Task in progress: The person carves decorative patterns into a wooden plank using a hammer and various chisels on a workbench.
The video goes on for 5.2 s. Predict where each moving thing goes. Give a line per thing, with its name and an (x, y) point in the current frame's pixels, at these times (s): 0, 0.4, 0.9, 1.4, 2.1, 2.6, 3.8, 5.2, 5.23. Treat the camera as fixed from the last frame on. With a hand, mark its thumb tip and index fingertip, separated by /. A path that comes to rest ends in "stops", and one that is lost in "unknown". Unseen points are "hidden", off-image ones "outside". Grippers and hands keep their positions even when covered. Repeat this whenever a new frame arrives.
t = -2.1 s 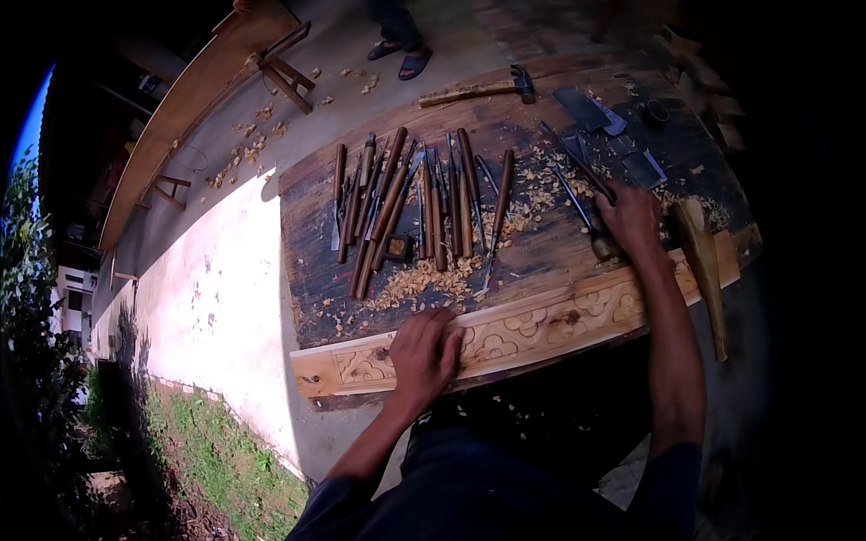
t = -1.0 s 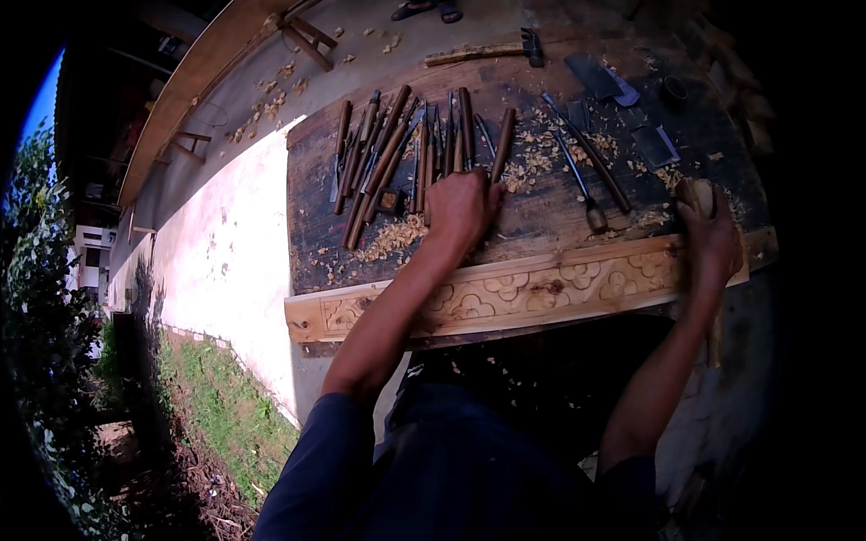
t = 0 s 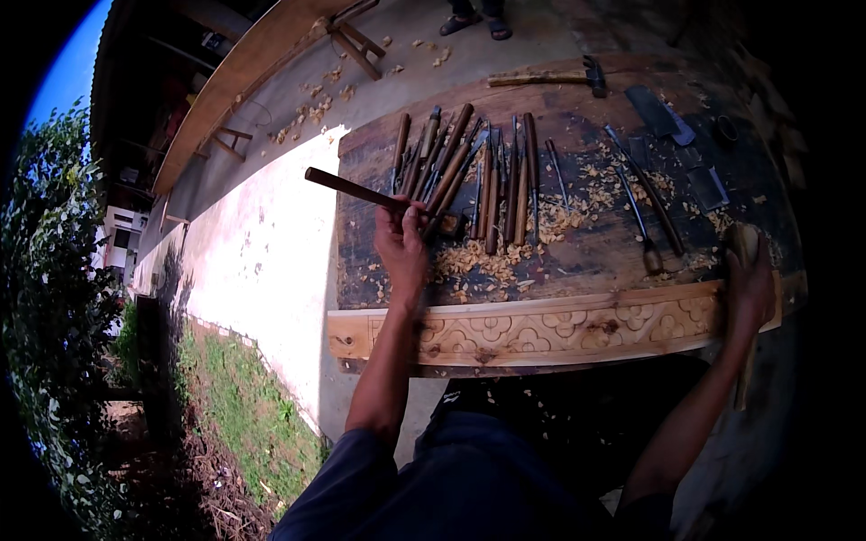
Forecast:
wooden mallet: (746, 277) (745, 280) (747, 276) (751, 282) (666, 266) (654, 261) (517, 215) (471, 190) (467, 194)
long chisel with reddish-brown wooden handle: (375, 197) (390, 205) (373, 221) (468, 315) (474, 328) (470, 332) hidden hidden hidden
left hand: (409, 207)/(405, 198) (420, 214)/(418, 206) (425, 216)/(426, 214) (530, 318)/(518, 309) (538, 325)/(527, 312) (539, 324)/(529, 314) (538, 330)/(530, 302) (538, 346)/(535, 316) (538, 347)/(535, 317)
right hand: (736, 255)/(762, 233) (736, 257)/(763, 234) (736, 261)/(769, 239) (794, 251)/(765, 201) (668, 218)/(656, 195) (640, 238)/(639, 213) (378, 324)/(347, 256) (420, 335)/(414, 311) (419, 334)/(413, 311)

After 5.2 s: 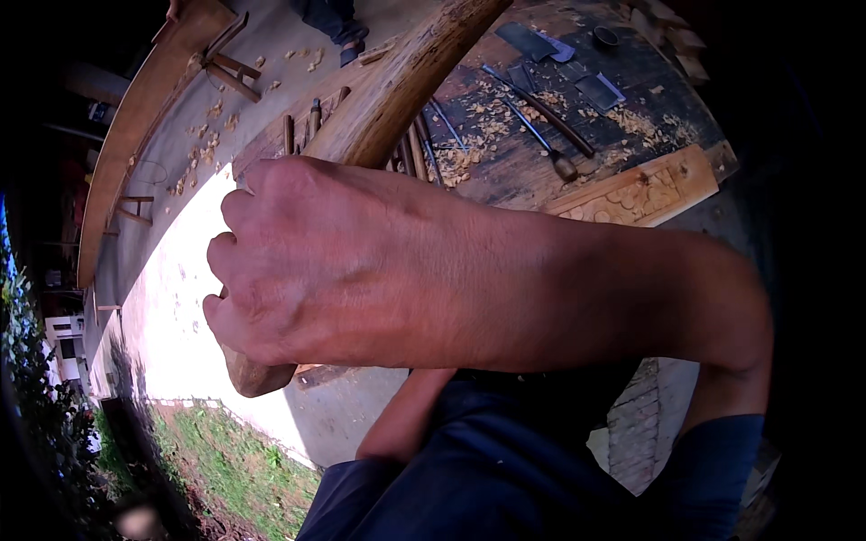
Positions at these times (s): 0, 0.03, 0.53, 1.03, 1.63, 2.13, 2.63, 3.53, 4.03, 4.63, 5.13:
wooden mallet: (355, 135) (352, 141) (371, 107) (411, 68) (453, 152) (435, 160) (305, 252) (336, 218) (328, 145) (492, 157) (447, 169)
long chisel with reddish-brown wooden handle: hidden hidden hidden hidden hidden hidden hidden hidden (408, 222) (393, 232) (371, 215)
left hand: (483, 291)/(468, 263) (483, 292)/(468, 264) (487, 288)/(473, 260) (491, 281)/(474, 251) (475, 290)/(434, 254) (481, 290)/(460, 258) (486, 283)/(472, 254) (489, 263)/(482, 243) (485, 249)/(477, 230) (458, 240)/(439, 231) (469, 243)/(457, 232)
right hand: (350, 300)/(334, 275) (348, 300)/(333, 275) (352, 290)/(342, 267) (368, 255)/(365, 232) (364, 220)/(368, 204) (383, 264)/(381, 208) (388, 248)/(367, 192) (419, 211)/(370, 143) (434, 166)/(379, 79) (507, 173)/(457, 98) (456, 188)/(405, 119)

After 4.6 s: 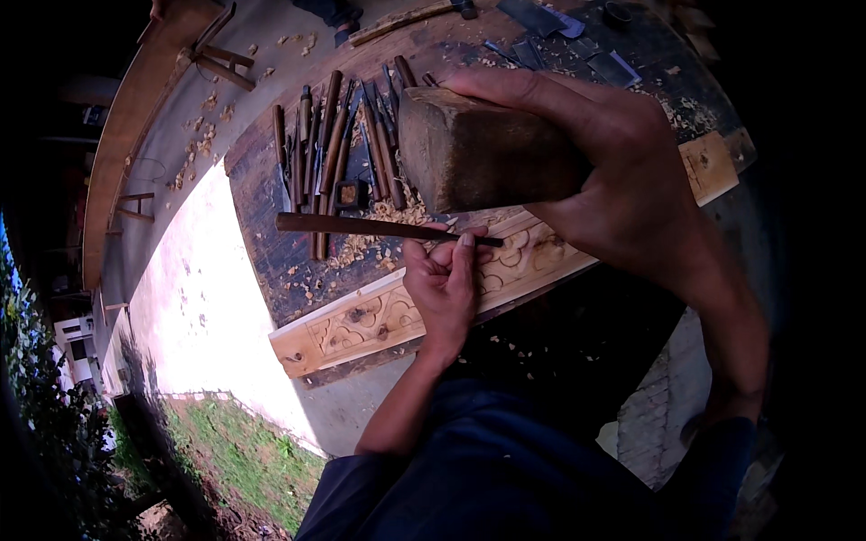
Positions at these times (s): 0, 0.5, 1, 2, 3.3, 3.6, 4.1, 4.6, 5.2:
wooden mallet: (501, 151) (447, 167) (428, 133) (410, 138) (710, 244) (713, 265) (717, 260) (716, 259) (730, 253)
long chisel with reddish-brown wooden handle: (392, 229) (368, 211) (440, 202) (440, 195) (637, 280) (634, 248) (612, 205) (611, 208) (610, 200)
left hand: (463, 235)/(442, 225) (475, 238)/(462, 226) (488, 233)/(474, 217) (496, 236)/(485, 220) (627, 288)/(643, 245) (635, 268)/(632, 227) (615, 220)/(601, 197) (614, 218)/(602, 201) (614, 208)/(598, 204)
right hand: (518, 168)/(456, 82) (459, 186)/(393, 110) (443, 138)/(390, 60) (457, 124)/(415, 19) (722, 212)/(713, 180) (720, 232)/(713, 204) (723, 221)/(709, 201) (724, 222)/(709, 203) (728, 216)/(727, 191)

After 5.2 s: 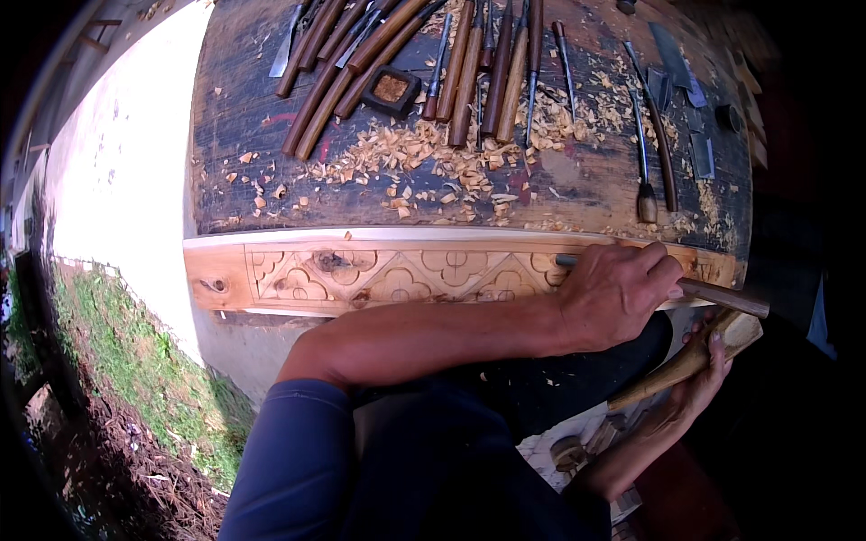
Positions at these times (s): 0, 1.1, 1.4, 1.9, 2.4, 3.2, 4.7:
wooden mallet: (697, 354) (781, 324) (784, 331) (795, 366) (794, 350) (793, 339) (815, 381)
long chisel with reddish-brown wooden handle: (673, 283) (681, 286) (680, 288) (685, 313) (685, 288) (687, 284) (688, 295)
left hand: (670, 291)/(661, 279) (672, 298)/(667, 278) (670, 300)/(665, 279) (666, 319)/(667, 298) (674, 301)/(670, 279) (677, 295)/(669, 277) (670, 300)/(663, 280)
right hand: (714, 332)/(719, 308) (775, 316)/(803, 307) (773, 321)/(803, 313) (787, 342)/(816, 336) (784, 334)/(818, 325) (782, 321)/(816, 314) unknown

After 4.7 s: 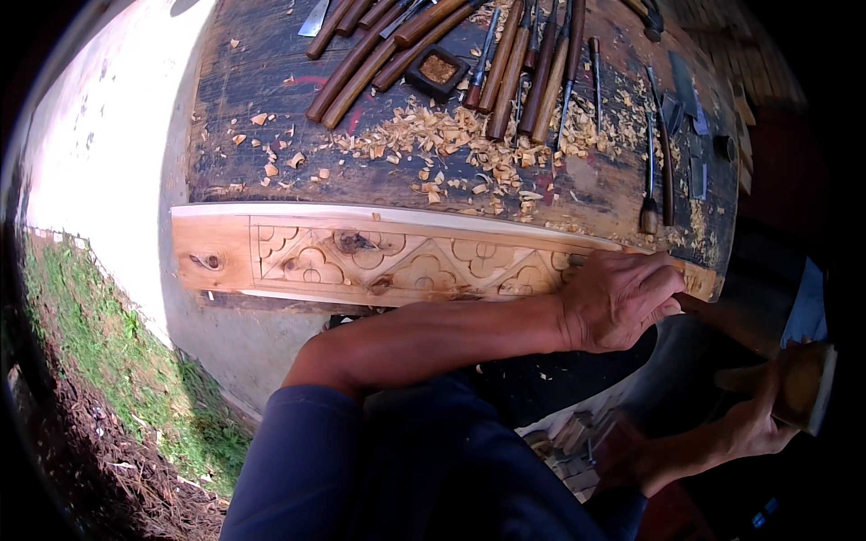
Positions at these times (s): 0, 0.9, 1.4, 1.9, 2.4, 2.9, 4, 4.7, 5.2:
wooden mallet: (790, 385) (800, 328) (801, 378) (791, 355) (647, 361) (642, 359) (717, 330) hidden hidden
long chisel with reddish-brown wooden handle: (687, 303) (685, 286) (686, 286) (673, 344) (574, 106) (592, 113) (632, 161) (650, 168) (656, 180)
left hand: (671, 306)/(668, 288) (674, 290)/(674, 273) (672, 289)/(670, 272) (664, 327)/(670, 306) (571, 188)/(575, 166) (584, 217)/(582, 201) (583, 238)/(589, 224) stops
right hand: (783, 352)/(811, 360) (779, 326)/(810, 331) (799, 338)/(819, 347) (772, 337)/(799, 340) (654, 351)/(662, 326) (649, 352)/(655, 323) (696, 325)/(729, 301) (788, 263)/(822, 238) unknown

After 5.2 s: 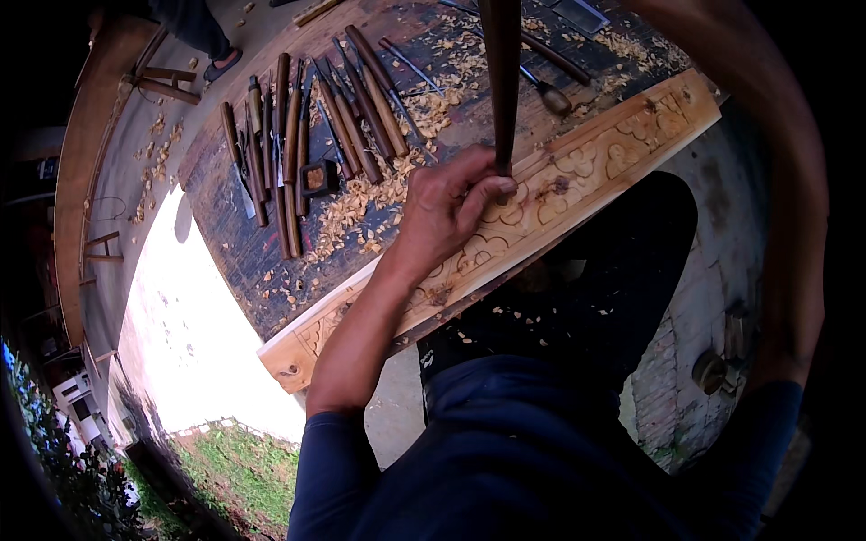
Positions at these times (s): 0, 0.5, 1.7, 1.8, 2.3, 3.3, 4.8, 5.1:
wooden mallet: hidden hidden (564, 12) (558, 15) (501, 10) (284, 58) outside outside
long chisel with reddish-brown wooden handle: (503, 74) (505, 79) (393, 137) (391, 139) (389, 144) (392, 141) (374, 151) (392, 148)
left hand: (506, 181)/(503, 165) (505, 185)/(504, 169) (476, 174)/(469, 177) (476, 174)/(469, 177) (479, 178)/(472, 181) (482, 179)/(473, 181) (475, 187)/(461, 184) (491, 186)/(478, 181)
right hand: outside outside (545, 22)/outside (543, 24)/outside (531, 41)/outside (466, 33)/outside (491, 62)/outside (501, 59)/outside

